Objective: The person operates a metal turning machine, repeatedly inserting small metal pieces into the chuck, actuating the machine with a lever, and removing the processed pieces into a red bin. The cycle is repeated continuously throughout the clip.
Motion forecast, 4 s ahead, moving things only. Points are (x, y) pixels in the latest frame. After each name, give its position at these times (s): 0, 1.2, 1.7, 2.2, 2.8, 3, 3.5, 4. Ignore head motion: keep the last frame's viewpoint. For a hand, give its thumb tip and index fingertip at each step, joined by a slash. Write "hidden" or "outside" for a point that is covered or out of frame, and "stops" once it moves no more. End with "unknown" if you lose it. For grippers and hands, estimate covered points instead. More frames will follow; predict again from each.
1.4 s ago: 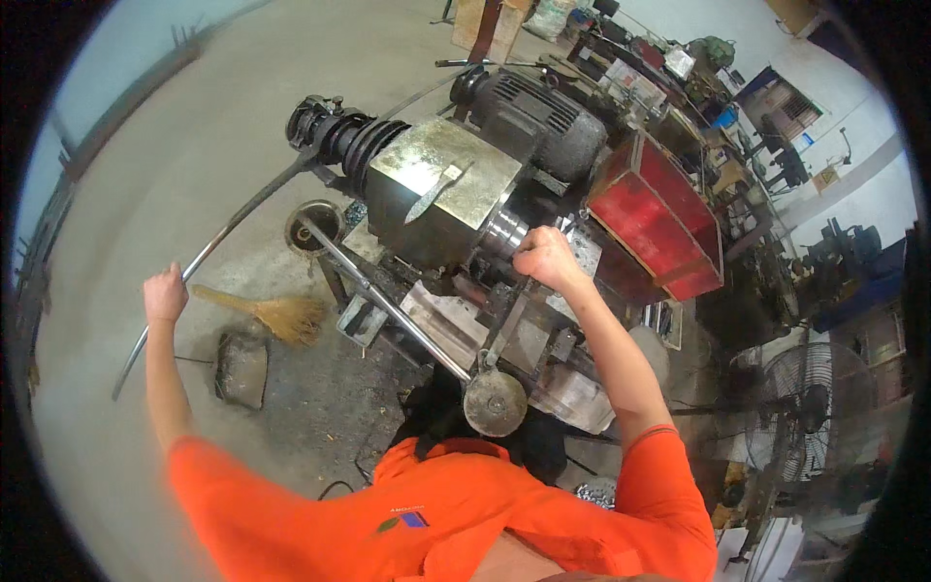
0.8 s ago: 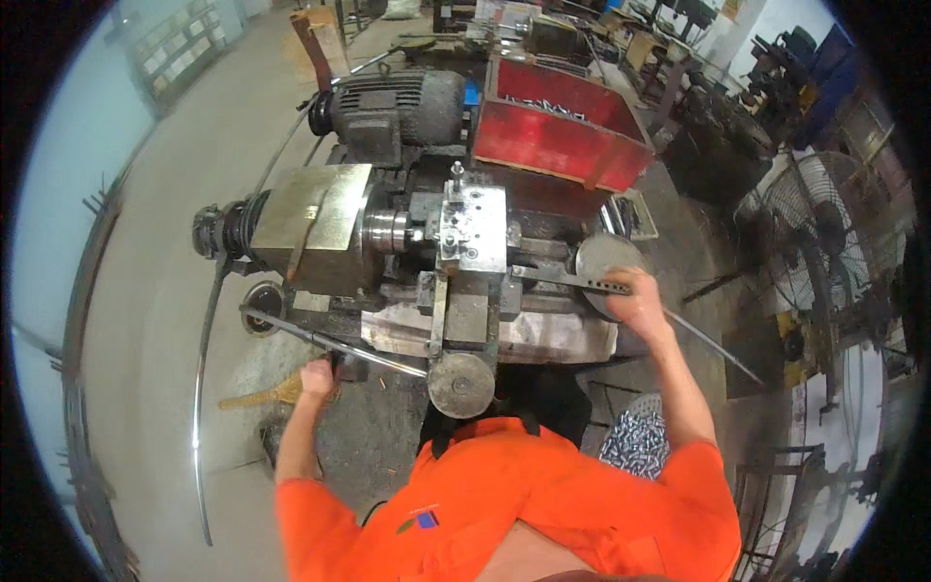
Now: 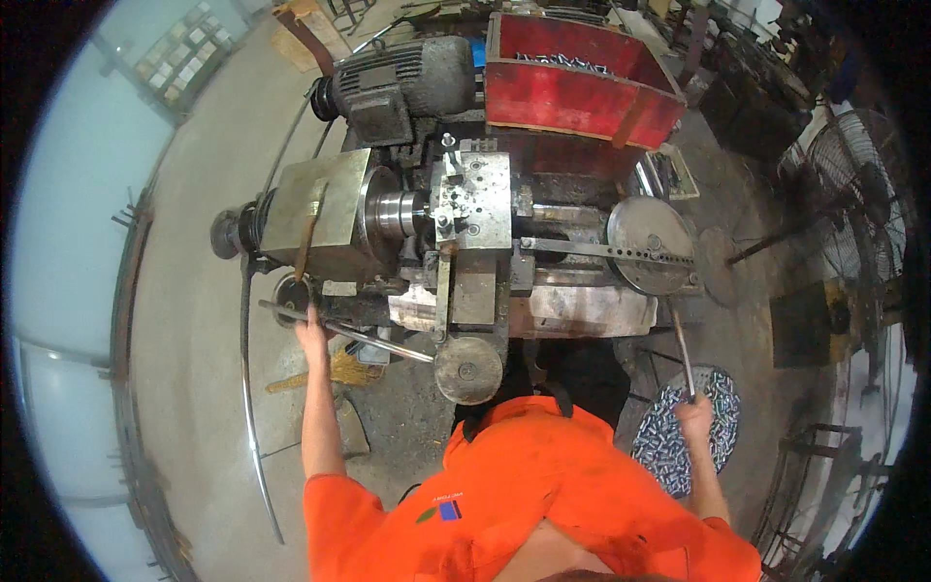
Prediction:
long curved steel chuck lever: (246, 386) (246, 386) (246, 386) (246, 386) (249, 369) (254, 365) (272, 358) (265, 330)
steel feed lever with large disc: (687, 364) (749, 317) (753, 329) stops
small metal piece: (425, 212) (425, 212) (425, 212) (425, 212) (413, 207) (414, 208) (524, 74) hidden
left hand: (308, 305)/(316, 310) (304, 305)/(321, 307) (379, 339)/(368, 339) (378, 344)/(366, 341) (258, 373)/(251, 382) (268, 374)/(261, 384) (296, 377)/(277, 371) (420, 346)/(424, 309)
right hand: (682, 404)/(687, 399) (735, 323)/(753, 301) (672, 358)/(677, 342) (641, 280)/(640, 254) (425, 232)/(423, 220) (428, 232)/(428, 221) (524, 103)/(519, 85) (571, 268)/(559, 243)

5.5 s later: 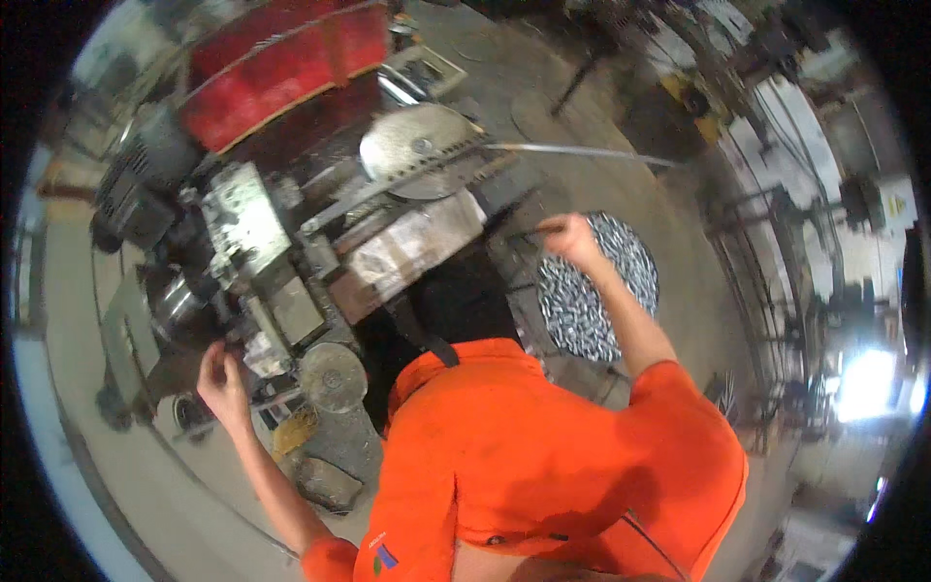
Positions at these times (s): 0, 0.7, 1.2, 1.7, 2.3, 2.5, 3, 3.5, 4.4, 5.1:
long curved steel chuck lever: (182, 466) (182, 466) (182, 466) (182, 466) (231, 506) (241, 504) (231, 498) (215, 514) stops
steel feed lever with large disc: (582, 151) (582, 151) (582, 151) (582, 151) (582, 151) (582, 151) (582, 151) (582, 151) (598, 174) (533, 251)
steel tool block carriage: (244, 221) (244, 221) (244, 221) (244, 221) (244, 221) (244, 221) (244, 221) (244, 221) (287, 197) (256, 219)
small metal piece: hidden hidden (403, 282) (289, 346) (218, 260) (215, 266) stops
left hand: (227, 355)/(219, 342) (260, 359)/(257, 357) (298, 309)/(311, 313) (297, 332)/(305, 344) (204, 475)/(193, 475) (261, 514)/(258, 518) (260, 522)/(258, 527) (209, 486)/(199, 489) (206, 421)/(213, 418) (207, 407)/(211, 403)
right hand: (547, 242)/(541, 228) (568, 247)/(571, 242) (451, 299)/(416, 281) (346, 349)/(311, 346) (241, 260)/(239, 256) (237, 268)/(232, 265) (239, 272)/(229, 269) (256, 259)/(231, 249) (610, 190)/(617, 178) (559, 306)/(552, 300)

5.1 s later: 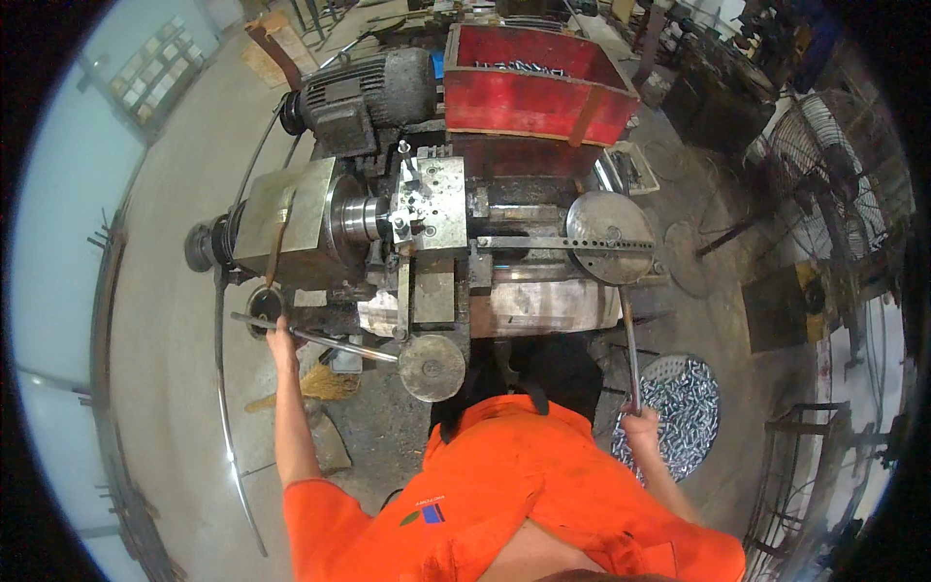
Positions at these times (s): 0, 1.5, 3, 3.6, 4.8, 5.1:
steel feed lever with large disc: (633, 364) (716, 314) stops
left hand: (282, 315)/(286, 314) (344, 358)/(331, 359) (335, 324)/(330, 309) (344, 317)/(340, 318) (413, 295)/(435, 299) (440, 316)/(429, 332)
right hand: (626, 420)/(623, 413) (639, 327)/(639, 305) (485, 133)/(478, 88) (669, 379)/(677, 376) (454, 358)/(446, 347) (457, 361)/(432, 338)

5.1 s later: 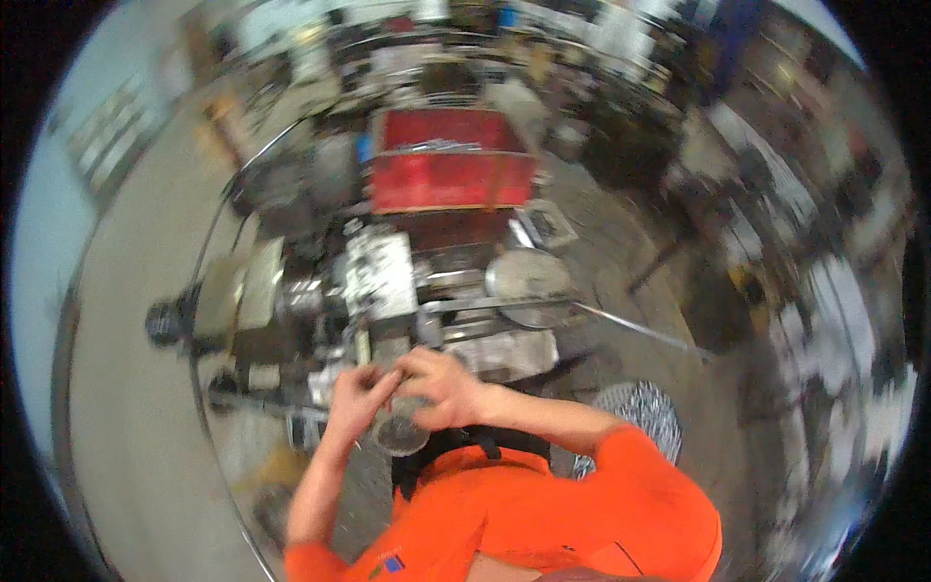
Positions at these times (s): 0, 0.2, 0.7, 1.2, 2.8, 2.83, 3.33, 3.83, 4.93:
long curved steel chuck lever: (212, 451) (212, 451) (222, 482) (188, 482) stops
steel feed lever with large disc: (644, 330) (644, 330) hidden hidden (582, 393) (581, 394) (594, 386) (647, 322) (644, 321)
steel tool block carriage: (383, 274) (383, 274) (383, 274) (383, 274) (366, 282) (367, 282) (359, 286) (378, 283) (378, 277)
small metal piece: (396, 372) (373, 362) (340, 286) (348, 287) (328, 298) stops
left hand: (398, 375)/(389, 393) (363, 375)/(365, 370) (248, 511)/(234, 506) (186, 512)/(183, 514) (237, 401)/(240, 402) (236, 401)/(240, 402) (236, 401)/(247, 414) (236, 410)/(248, 413) (295, 450)/(289, 449)
right hand: (421, 413)/(396, 395) (407, 396)/(377, 381) (348, 306)/(340, 298) (350, 305)/(344, 300) (587, 431)/(586, 427) (585, 432)/(585, 427) (604, 420)/(607, 412) (619, 339)/(635, 310) (438, 317)/(421, 281)

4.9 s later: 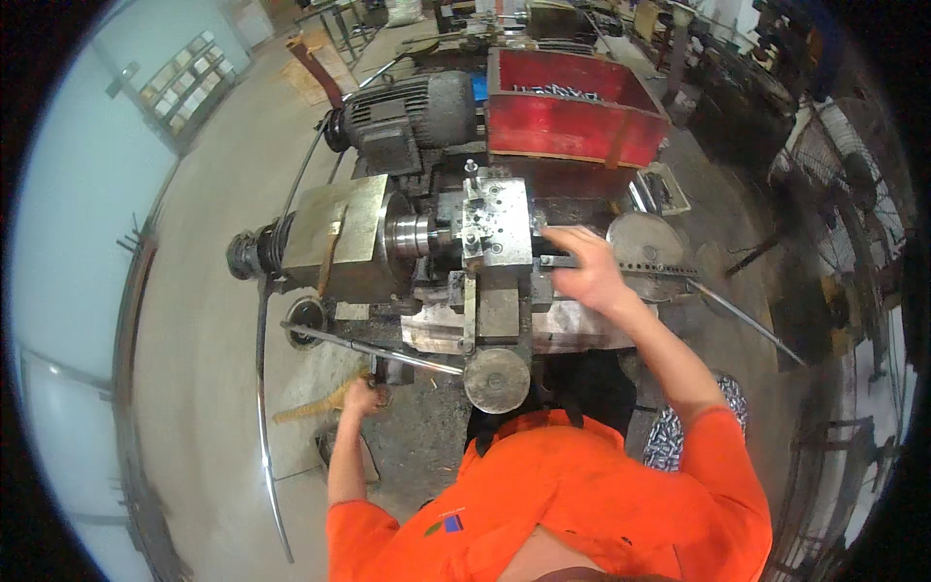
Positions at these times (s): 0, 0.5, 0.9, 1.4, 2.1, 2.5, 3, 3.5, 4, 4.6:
long curved steel chuck lever: (262, 407) (268, 399) (250, 390) (291, 391) (339, 357) stops
small metal piece: (444, 234) (445, 233) (443, 232) (479, 201) hidden hidden hidden hidden hidden hidden
left hand: (380, 379)/(374, 377) (275, 410)/(262, 408) (258, 399)/(251, 405) (310, 414)/(298, 417) (419, 335)/(415, 332) (416, 326)/(411, 327) (414, 326)/(408, 326) (418, 324)/(412, 323) (420, 327)/(416, 326) (530, 311)/(554, 338)
right hand: (563, 274)/(552, 234) (452, 250)/(455, 244) (453, 255)/(455, 244) (490, 213)/(495, 197) (620, 385)/(623, 368) (710, 395)/(715, 395) (695, 394)/(701, 394) (696, 394)/(699, 392) (688, 390)/(688, 389) (571, 367)/(546, 336)

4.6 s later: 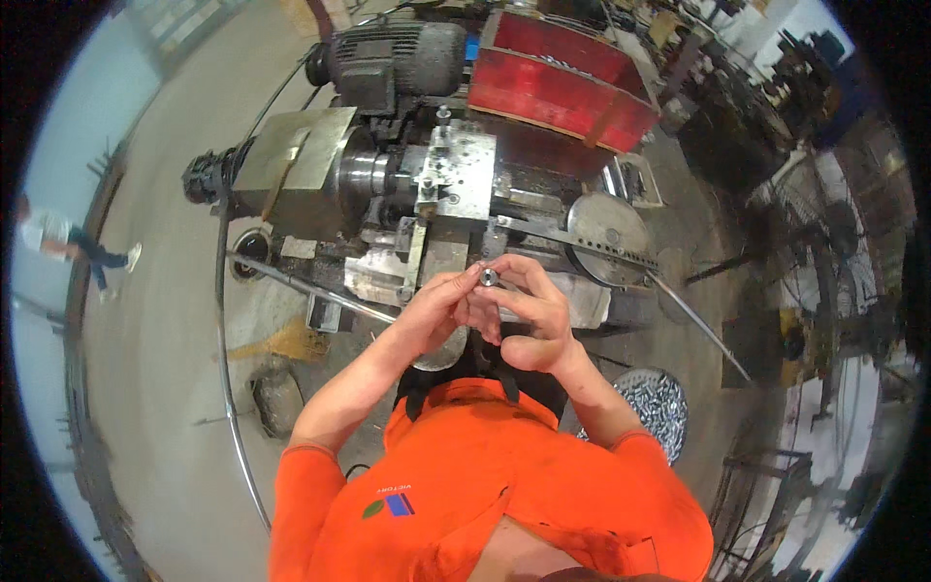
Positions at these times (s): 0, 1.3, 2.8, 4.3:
long curved steel chuck lever: (224, 356) (221, 350) (192, 333) (192, 333)
small metal piece: (489, 276) (405, 177) stops
left hand: (471, 266)/(494, 299) (234, 366)/(219, 352) (290, 300)/(289, 299) (273, 279)/(279, 284)
right hand: (509, 332)/(485, 294) (414, 197)/(407, 189) (696, 329)/(706, 311) (674, 322)/(699, 299)

